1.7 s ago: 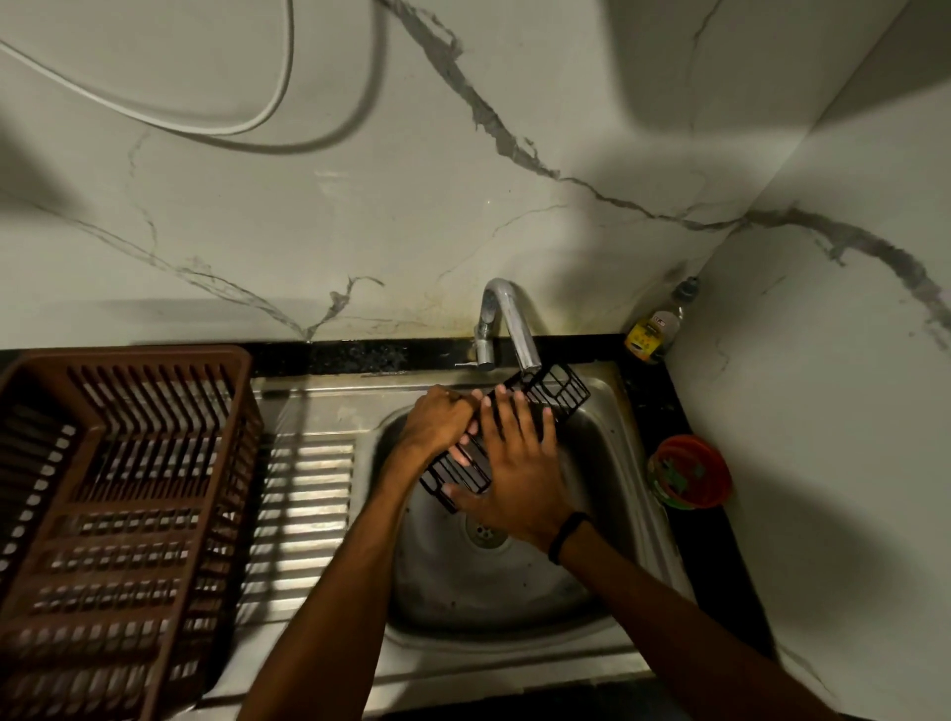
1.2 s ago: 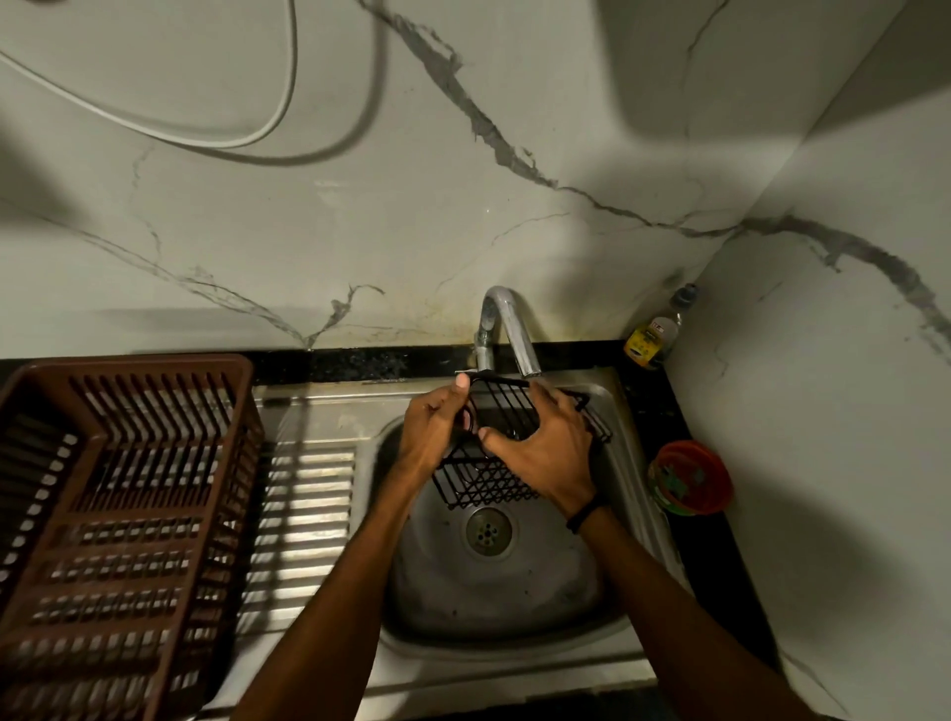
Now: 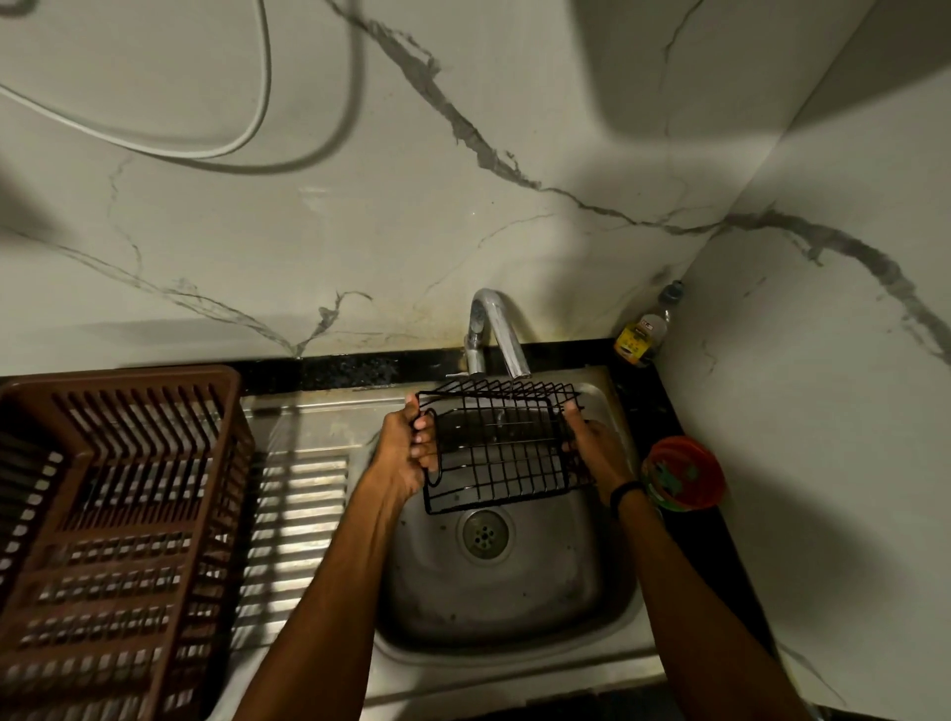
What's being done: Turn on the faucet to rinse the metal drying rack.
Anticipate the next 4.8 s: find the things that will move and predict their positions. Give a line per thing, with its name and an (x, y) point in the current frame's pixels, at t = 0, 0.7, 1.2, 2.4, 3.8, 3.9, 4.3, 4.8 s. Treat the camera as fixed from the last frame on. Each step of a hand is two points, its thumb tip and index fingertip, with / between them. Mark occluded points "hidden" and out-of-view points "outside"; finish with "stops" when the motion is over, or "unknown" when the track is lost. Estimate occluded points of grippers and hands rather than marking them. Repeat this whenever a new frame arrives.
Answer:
left hand: (410, 395)/(427, 425) (462, 409)/(457, 414) (461, 416)/(456, 423) (473, 429)/(447, 420) (450, 420)/(439, 425) (450, 418)/(439, 425) (437, 396)/(452, 412) (440, 403)/(458, 418)
right hand: (571, 398)/(559, 434) (565, 381)/(587, 403) (496, 400)/(503, 369) (513, 403)/(530, 370) (483, 457)/(481, 416) (505, 430)/(509, 399) (489, 421)/(486, 396) (490, 413)/(485, 401)

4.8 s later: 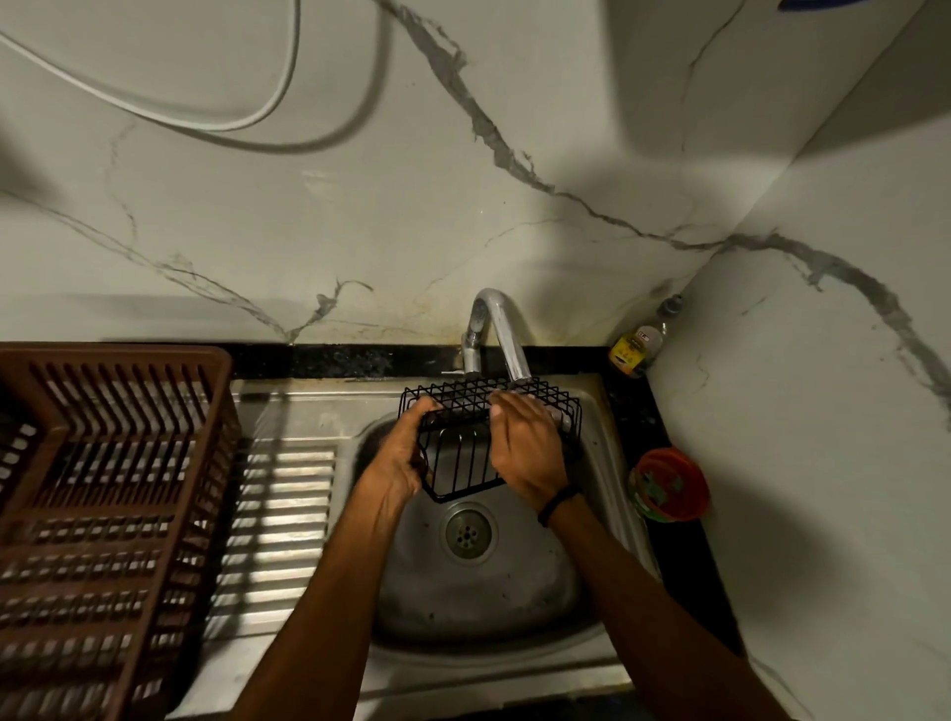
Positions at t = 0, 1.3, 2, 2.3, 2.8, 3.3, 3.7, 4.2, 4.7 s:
black wire drying rack: (486, 433) (479, 446) (483, 452) (481, 447) (494, 452) (506, 435) (496, 439) (501, 442) (499, 447)
left hand: (436, 400)/(453, 417) (458, 428)/(437, 419) (467, 447)/(424, 415) (470, 433)/(449, 422) (433, 408)/(439, 432) (472, 402)/(467, 399) (469, 417)/(465, 422) (466, 416)/(475, 420) (470, 411)/(474, 421)
right hand: (487, 414)/(481, 401) (492, 403)/(510, 377) (500, 390)/(488, 396) (495, 398)/(488, 395) (560, 408)/(555, 424) (568, 372)/(579, 396) (556, 361)/(552, 396) (485, 402)/(485, 384) (474, 420)/(464, 396)

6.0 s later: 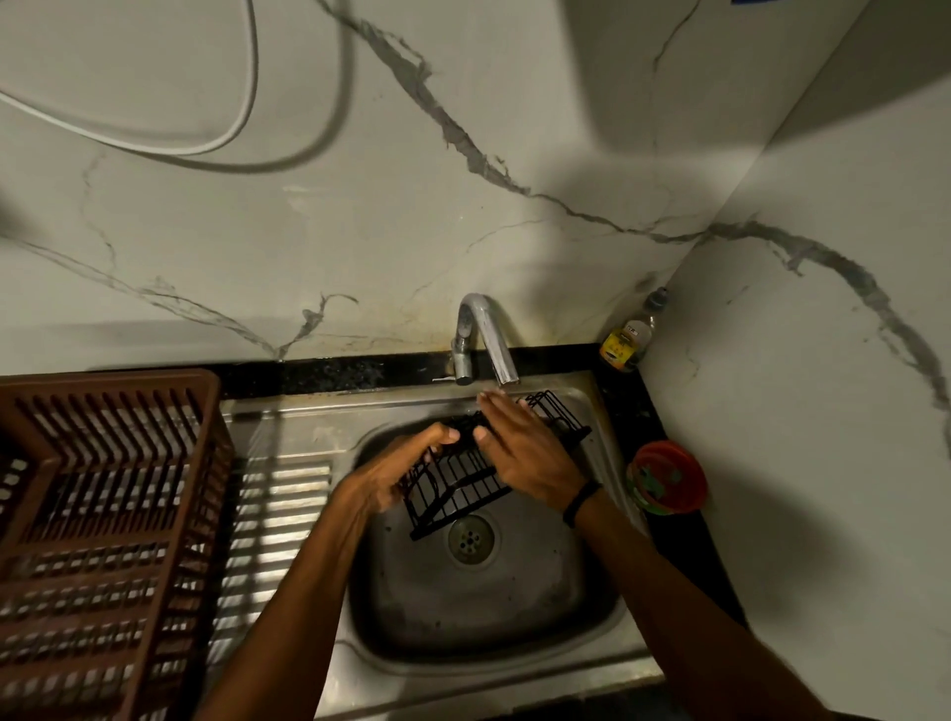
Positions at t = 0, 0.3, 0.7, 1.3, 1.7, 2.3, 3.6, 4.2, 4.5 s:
black wire drying rack: (487, 461) (485, 463) (476, 459) (477, 458) (476, 460) (472, 467) (479, 426) (465, 446) (468, 453)
left hand: (464, 431)/(456, 439) (465, 424)/(463, 430) (458, 424)/(449, 448) (454, 418)/(442, 442) (457, 428)/(449, 447) (446, 435)/(435, 456) (460, 443)/(422, 409) (415, 470)/(405, 435) (404, 461)/(406, 457)
right hand: (496, 416)/(500, 386) (474, 427)/(465, 400) (516, 399)/(517, 375) (504, 405)/(516, 388) (519, 401)/(513, 384) (536, 407)/(528, 403) (478, 411)/(469, 386) (541, 403)/(550, 385) (546, 430)/(538, 443)

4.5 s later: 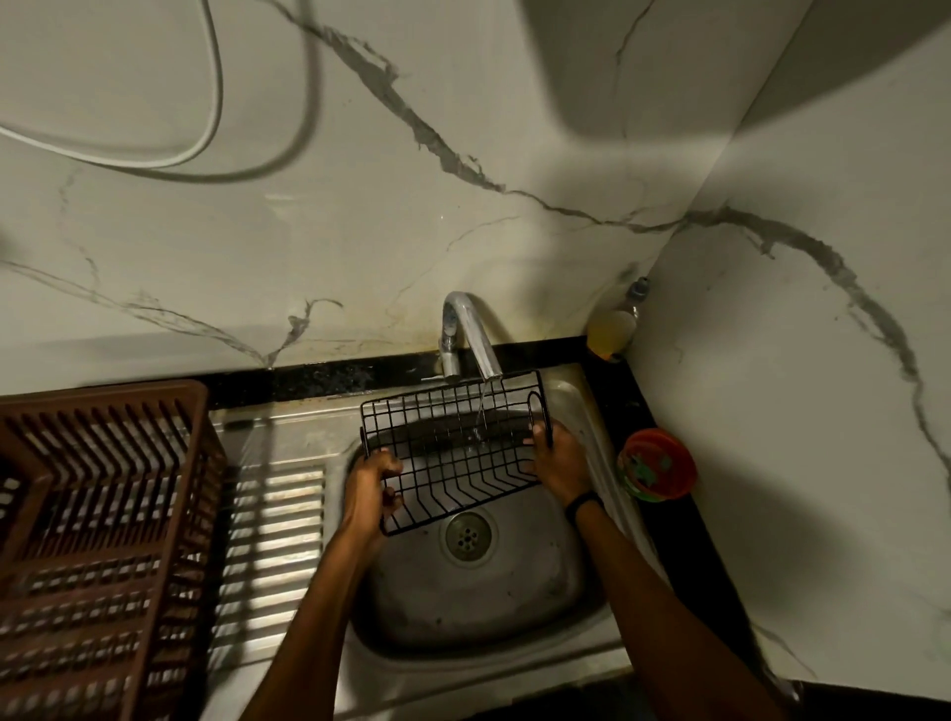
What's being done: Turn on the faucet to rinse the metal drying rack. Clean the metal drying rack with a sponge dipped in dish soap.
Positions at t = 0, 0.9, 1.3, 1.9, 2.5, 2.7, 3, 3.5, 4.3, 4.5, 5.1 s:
black wire drying rack: (458, 450) (467, 519) (476, 528) (479, 531) (475, 534) (471, 530) stops
red soap tub with green sponge: (657, 465) (657, 465) (657, 465) (653, 462) (510, 418) (485, 411) (480, 410) (482, 410) (472, 412) stops
left hand: (394, 460)/(396, 456) (395, 562)/(406, 551) (398, 559)/(410, 558) (400, 560)/(413, 558) (402, 562)/(411, 564) (398, 562)/(409, 565) (396, 565)/(406, 569) (404, 563)/(417, 562) (401, 547)/(407, 550) (400, 550)/(405, 555) (397, 543)/(399, 553)
right hand: (535, 424)/(528, 437) (567, 487)/(563, 526) (646, 476)/(636, 497) (644, 476)/(661, 480) (520, 425)/(520, 423) (495, 418)/(497, 416) (490, 413)/(492, 413) (498, 416)/(495, 409) (492, 416)/(492, 412) stops

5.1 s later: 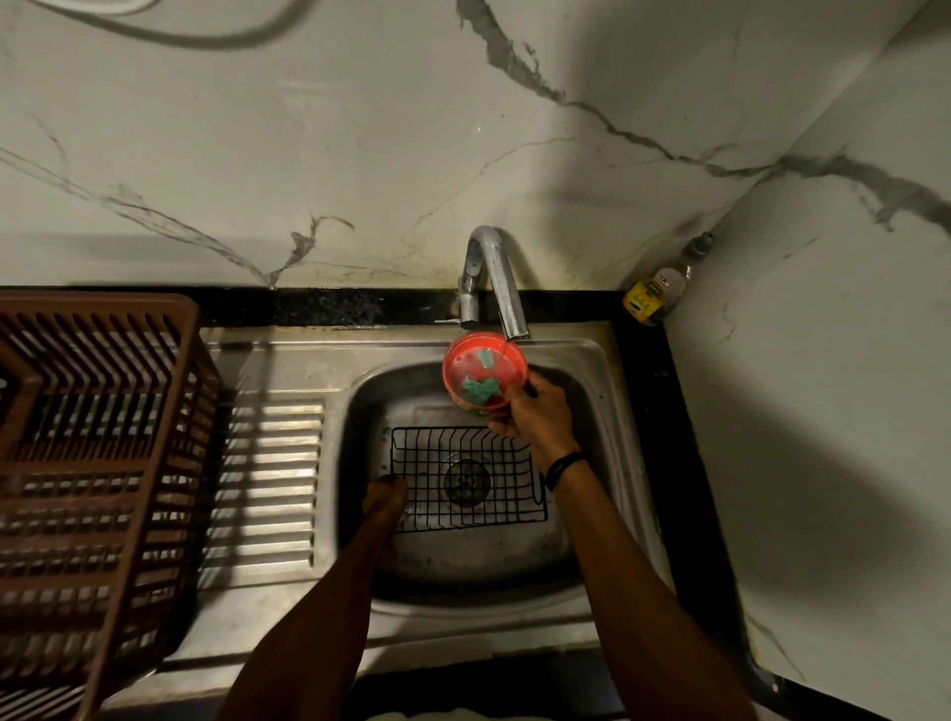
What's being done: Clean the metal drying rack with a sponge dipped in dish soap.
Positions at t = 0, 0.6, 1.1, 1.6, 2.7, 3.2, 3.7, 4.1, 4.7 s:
red soap tub with green sponge: (484, 372) (485, 374) (489, 374) (494, 378) (494, 380) (496, 379) (503, 388) (530, 416) (586, 462)
left hand: (395, 483)/(396, 492) (399, 489)/(393, 492) (417, 387)/(431, 401) (463, 382)/(462, 377) (462, 383)/(461, 377) (467, 382)/(468, 377) (470, 386)/(475, 382) (497, 412)/(505, 408) (458, 406)/(463, 410)
right hand: (506, 382)/(504, 371) (508, 383)/(504, 373) (511, 384)/(508, 374) (515, 387)/(516, 379) (517, 390)/(519, 382) (520, 388)/(522, 380) (520, 393)/(521, 396) (552, 419)/(547, 435) (616, 462)/(613, 497)

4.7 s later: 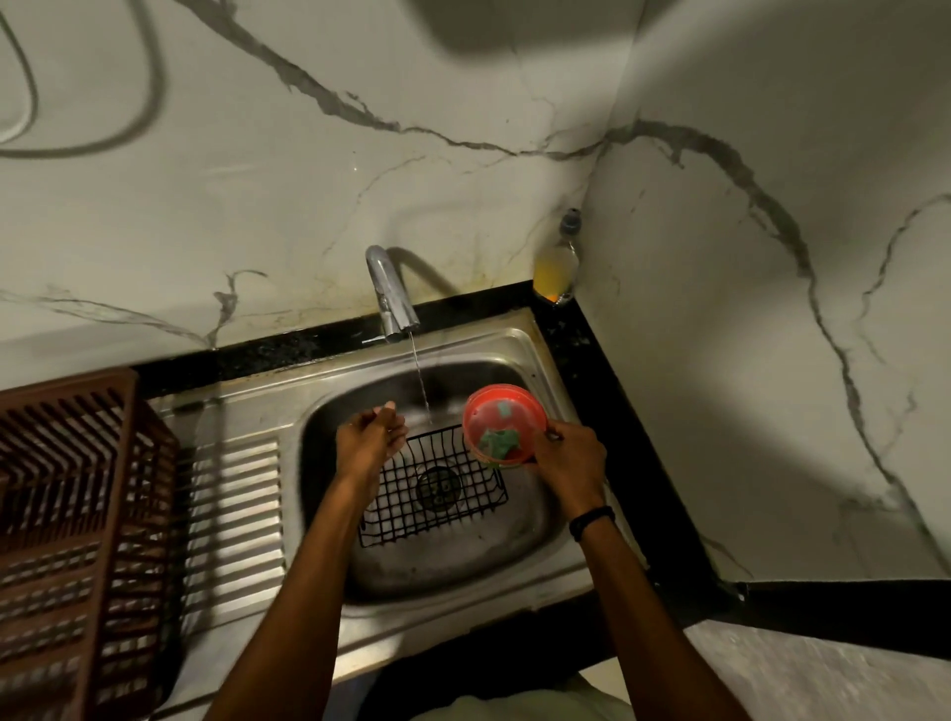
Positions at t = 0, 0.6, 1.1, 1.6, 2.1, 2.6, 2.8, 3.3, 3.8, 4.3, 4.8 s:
red soap tub with green sponge: (504, 425) (510, 410) (562, 401) (578, 404) (578, 405) (574, 407) (574, 407) (576, 408) (576, 408) (579, 408) (592, 400)
chrome faucet handle: (374, 340) (376, 339) (378, 340) (377, 341) (378, 339) (378, 341) (378, 339) (385, 328) (393, 330) stops
left hand: (389, 407)/(396, 410) (367, 338)/(369, 346) (368, 337)/(374, 342) (368, 342)/(371, 342) (369, 341)/(374, 343) (367, 343)/(374, 345) (368, 342)/(372, 344) (388, 331)/(391, 324) (370, 400)/(356, 404) (375, 492)/(366, 505) (359, 466)/(361, 494)
right hand: (529, 418)/(534, 450) (533, 415)/(532, 431) (584, 412)/(579, 425) (593, 421)/(591, 418) (589, 428)/(589, 423) (587, 429)/(590, 436) (586, 429)/(593, 441) (586, 433)/(590, 439) (596, 428)/(593, 427) (595, 425)/(595, 424) (608, 417)/(609, 410)

